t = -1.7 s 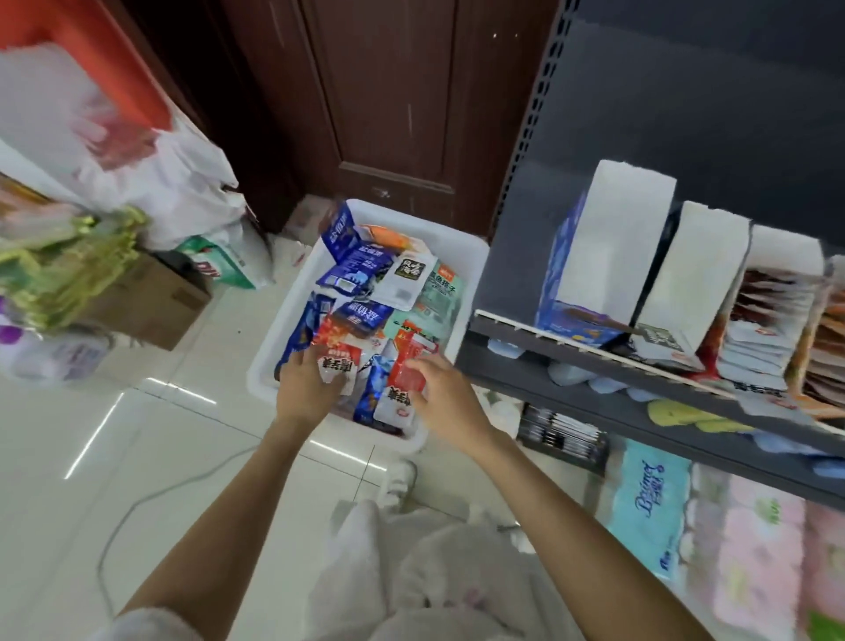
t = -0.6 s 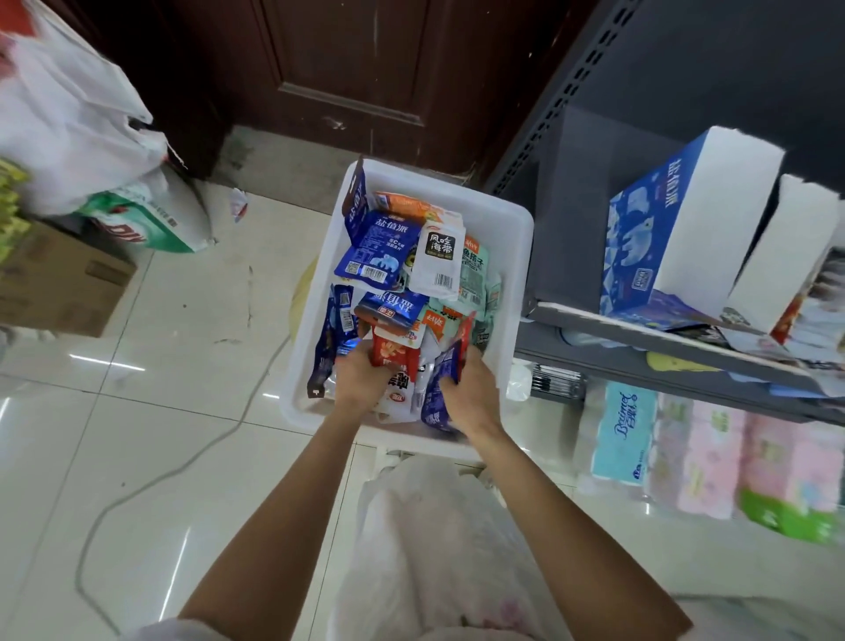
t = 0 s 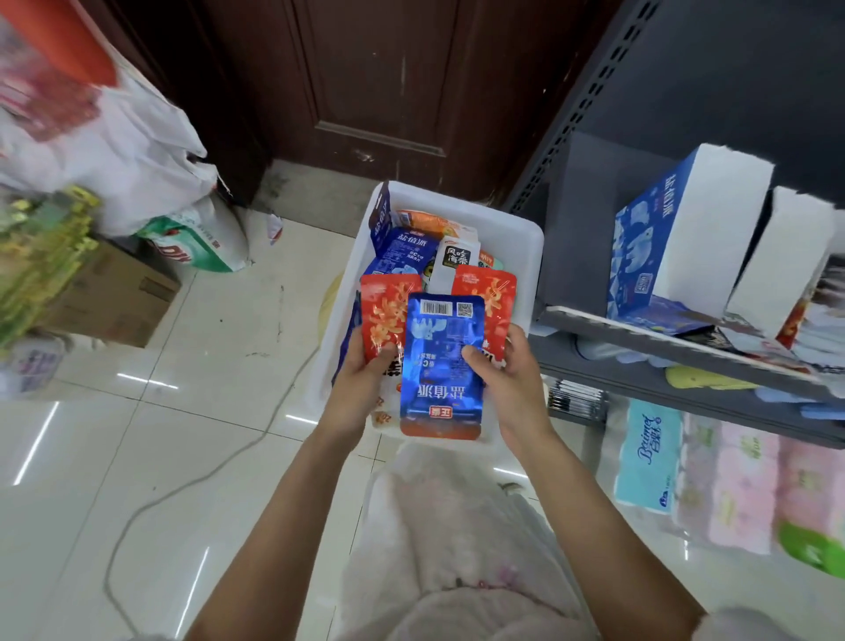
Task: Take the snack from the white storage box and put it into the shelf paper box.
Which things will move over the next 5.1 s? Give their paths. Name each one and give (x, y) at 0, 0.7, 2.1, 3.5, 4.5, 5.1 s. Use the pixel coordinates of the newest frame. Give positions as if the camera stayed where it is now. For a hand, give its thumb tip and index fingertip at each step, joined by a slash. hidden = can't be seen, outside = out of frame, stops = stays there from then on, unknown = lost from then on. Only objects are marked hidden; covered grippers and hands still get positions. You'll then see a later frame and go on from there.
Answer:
red and white snack packet: (486, 307) (589, 345) outside hidden hidden hidden
blue snack pouch: (442, 366) (507, 329) outside outside (735, 304) (735, 304)
red and white snack packet: (387, 317) (466, 279) outside (681, 241) outside outside
red and white snack packet: hidden hidden hidden (646, 228) outside outside
left hand: (399, 335)/(384, 316) (506, 324)/(483, 295) outside (680, 237)/(646, 221) outside outside
right hand: (463, 345)/(480, 326) (583, 369)/(606, 339) outside outside outside outside

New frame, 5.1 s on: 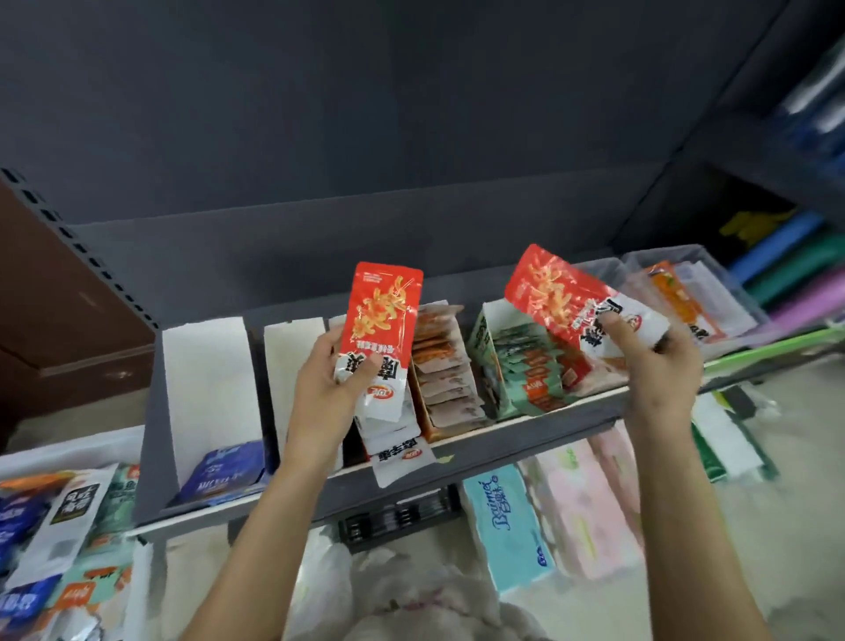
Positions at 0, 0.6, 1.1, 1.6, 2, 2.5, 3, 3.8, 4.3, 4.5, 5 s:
red and white snack packet: (584, 307) (438, 326) (360, 322) (344, 354) (344, 354) hidden hidden hidden hidden hidden hidden
red and white snack packet: (379, 337) (281, 313) (250, 362) (259, 363) (262, 364) (321, 320) (359, 331) (361, 343) stops
left hand: (382, 349)/(365, 323) (285, 341)/(267, 312) (253, 380)/(230, 356) (262, 382)/(239, 355) (264, 378)/(239, 353) (341, 355)/(324, 338) (361, 393)/(367, 373) (79, 609)/(92, 592) outside outside outside
right hand: (608, 310)/(626, 313) (476, 327)/(473, 314) (395, 314)/(374, 303) (402, 339)/(379, 329) (362, 342)/(355, 343) (357, 370)/(365, 360) (376, 312)/(368, 311) (220, 559)/(213, 551) outside outside/(98, 628) outside

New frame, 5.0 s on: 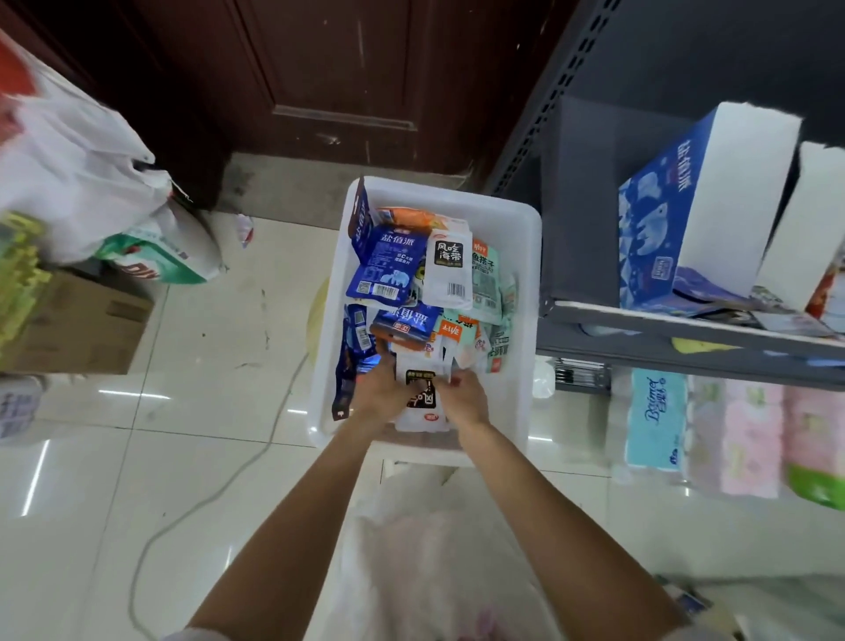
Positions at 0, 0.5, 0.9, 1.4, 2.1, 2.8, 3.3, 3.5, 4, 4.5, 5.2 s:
white seaweed snack packet: hidden (510, 382) (585, 369) outside outside outside hidden hidden hidden hidden hidden
white seaweed snack packet: hidden hidden (558, 354) (805, 409) outside (814, 217) outside outside outside outside (807, 294)
white seaweed snack packet: (420, 393) (462, 392) (507, 363) (756, 423) outside (772, 243) (797, 243) (837, 249) (842, 238) outside outside
left hand: (422, 379)/(402, 351) (462, 400)/(472, 373) (509, 374)/(513, 341) (818, 458)/(756, 403) (843, 317)/outside (770, 250)/(770, 228) (794, 249)/(809, 224) (835, 256)/(840, 229) outside/(839, 198) outside (844, 251)/(841, 188)
right hand: (437, 375)/(438, 375) (510, 411)/(523, 395) (618, 389)/(625, 365) outside outside outside outside outside outside outside (837, 313)/(827, 295)

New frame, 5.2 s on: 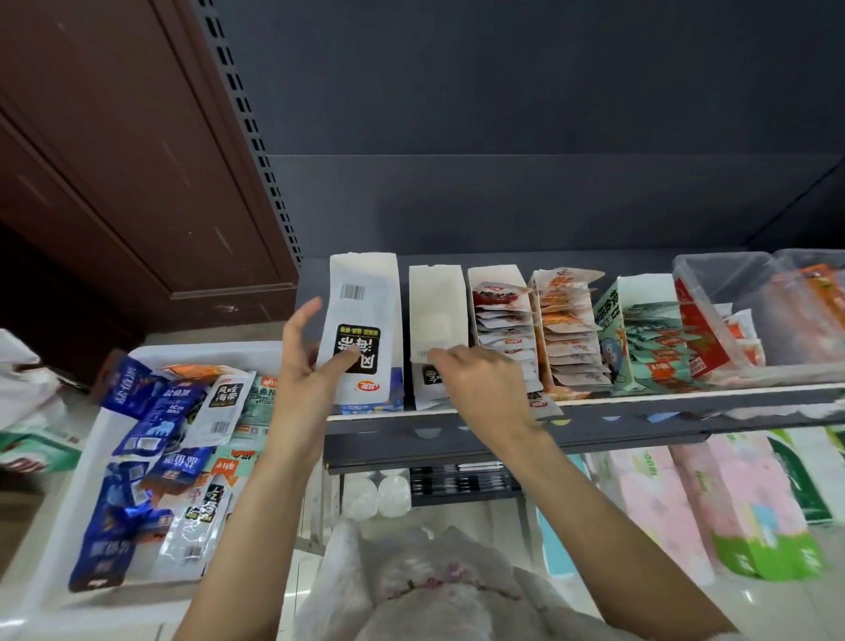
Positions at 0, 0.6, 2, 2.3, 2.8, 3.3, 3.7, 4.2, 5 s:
white seaweed snack packet: (357, 338) (458, 353) (441, 363) stops
white seaweed snack packet: hidden hidden hidden hidden hidden hidden hidden (202, 533) (326, 475)
white seaweed snack packet: hidden hidden hidden hidden hidden hidden hidden (203, 509) (277, 473)
white seaweed snack packet: (198, 521) (198, 521) (198, 521) (198, 521) (198, 521) (192, 522) (189, 522) (101, 541) (216, 466)
blue snack pouch: hidden hidden hidden hidden hidden hidden hidden (135, 560) (243, 388)
left hand: (358, 346)/(335, 305) (453, 367)/(459, 346) (376, 392)/(384, 381) (139, 548)/(144, 536) (122, 531)/(97, 488) (179, 539)/(167, 509) (177, 520)/(178, 511) (90, 553)/(99, 541) (254, 501)/(239, 453)
right hand: (466, 384)/(444, 372) (463, 412)/(461, 393) (449, 424)/(432, 406) (267, 537)/(246, 524) (201, 523)/(258, 495) (207, 514)/(264, 515) (212, 513)/(237, 509) (209, 528)/(223, 511) (336, 484)/(353, 447)

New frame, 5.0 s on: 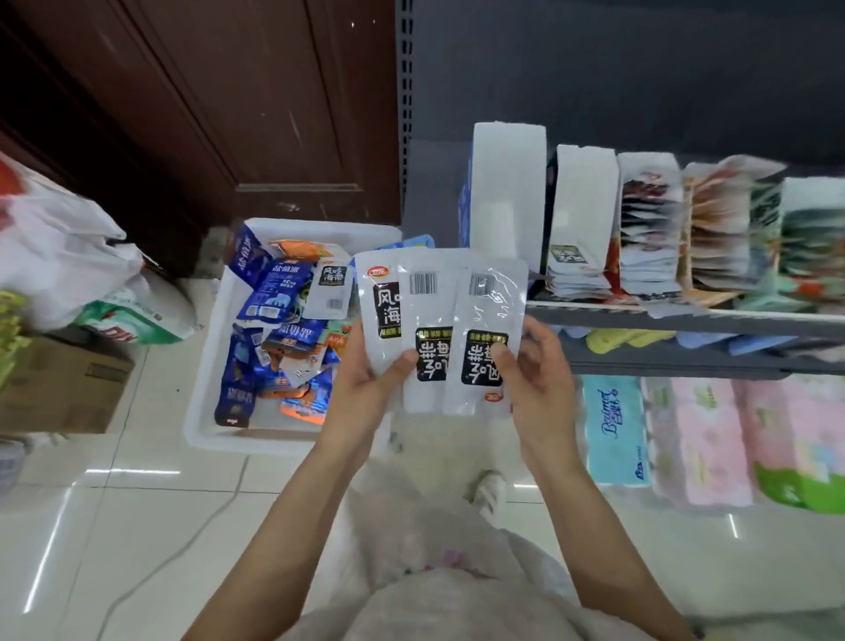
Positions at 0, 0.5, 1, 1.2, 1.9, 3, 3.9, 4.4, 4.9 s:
white seaweed snack packet: (487, 337) (737, 323) (671, 288) (648, 206) hidden hidden hidden hidden hidden
white seaweed snack packet: (432, 333) (585, 304) (535, 251) (520, 237) (547, 224) (598, 227) hidden hidden hidden
white seaweed snack packet: (382, 317) (534, 288) (485, 232) (467, 225) (497, 205) (544, 214) (657, 193) hidden hidden
blue snack pouch: (409, 244) (515, 217) (459, 183) (440, 175) (460, 174) (489, 184) (501, 226) (506, 231) (632, 198)
left hand: (419, 352)/(399, 309) (566, 324)/(551, 279) (520, 266)/(495, 230) (504, 251)/(475, 214) (533, 234)/(512, 204) (541, 219)/(520, 190) (517, 221)/(499, 201) (529, 233)/(485, 211) (529, 238)/(509, 204)
right hand: (498, 345)/(516, 314) (756, 300)/(680, 296) (669, 285)/(669, 264) (667, 233)/(672, 186) (592, 282)/(570, 214) (622, 219)/(618, 169) (674, 187)/(673, 193) (608, 220)/(583, 235) (708, 188)/(716, 178)

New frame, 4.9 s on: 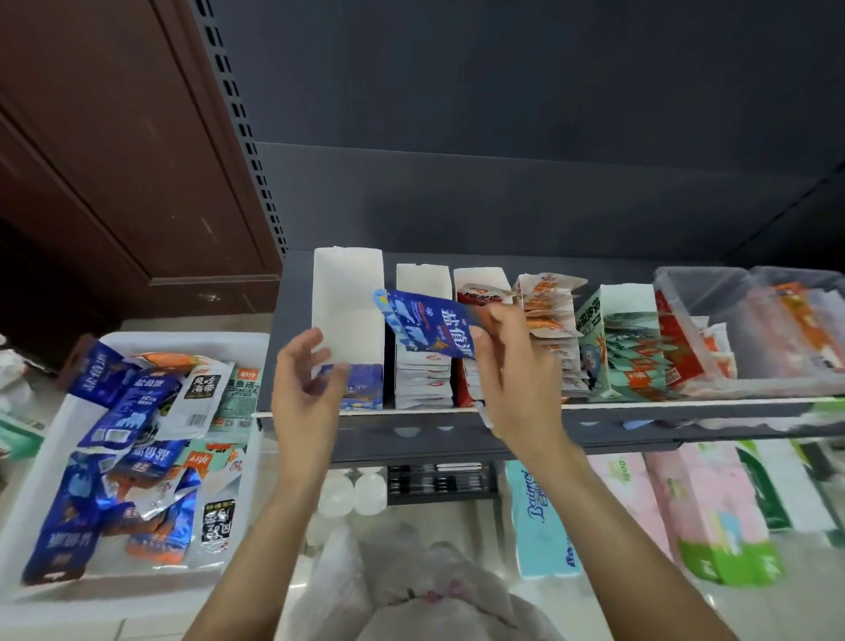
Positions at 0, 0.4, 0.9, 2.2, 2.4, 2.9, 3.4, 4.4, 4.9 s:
blue snack pouch: (433, 324) (356, 323) (339, 373) (350, 377) stops
blue snack pouch: (66, 533) (66, 533) (66, 533) (58, 502) (54, 499) (38, 518) (28, 518) (73, 454) (271, 432)
bunch of blue snack pouches: (131, 411) (131, 411) (131, 411) (131, 411) (146, 416) (145, 435) (156, 518) (201, 453) (488, 452)
left hand: (345, 363)/(323, 332) (323, 400)/(338, 395) (316, 400)/(330, 392) (54, 531)/(25, 480) (46, 524)/(28, 481) (15, 528)/(18, 516) outside (44, 442)/(58, 427) (248, 446)/(240, 416)
right hand: (473, 324)/(481, 315) (363, 307)/(343, 282) (336, 357)/(317, 349) (150, 443)/(98, 410) (154, 447)/(135, 439) (164, 446)/(119, 429) (186, 486)/(162, 447) (204, 471)/(190, 451) (523, 460)/(522, 445)

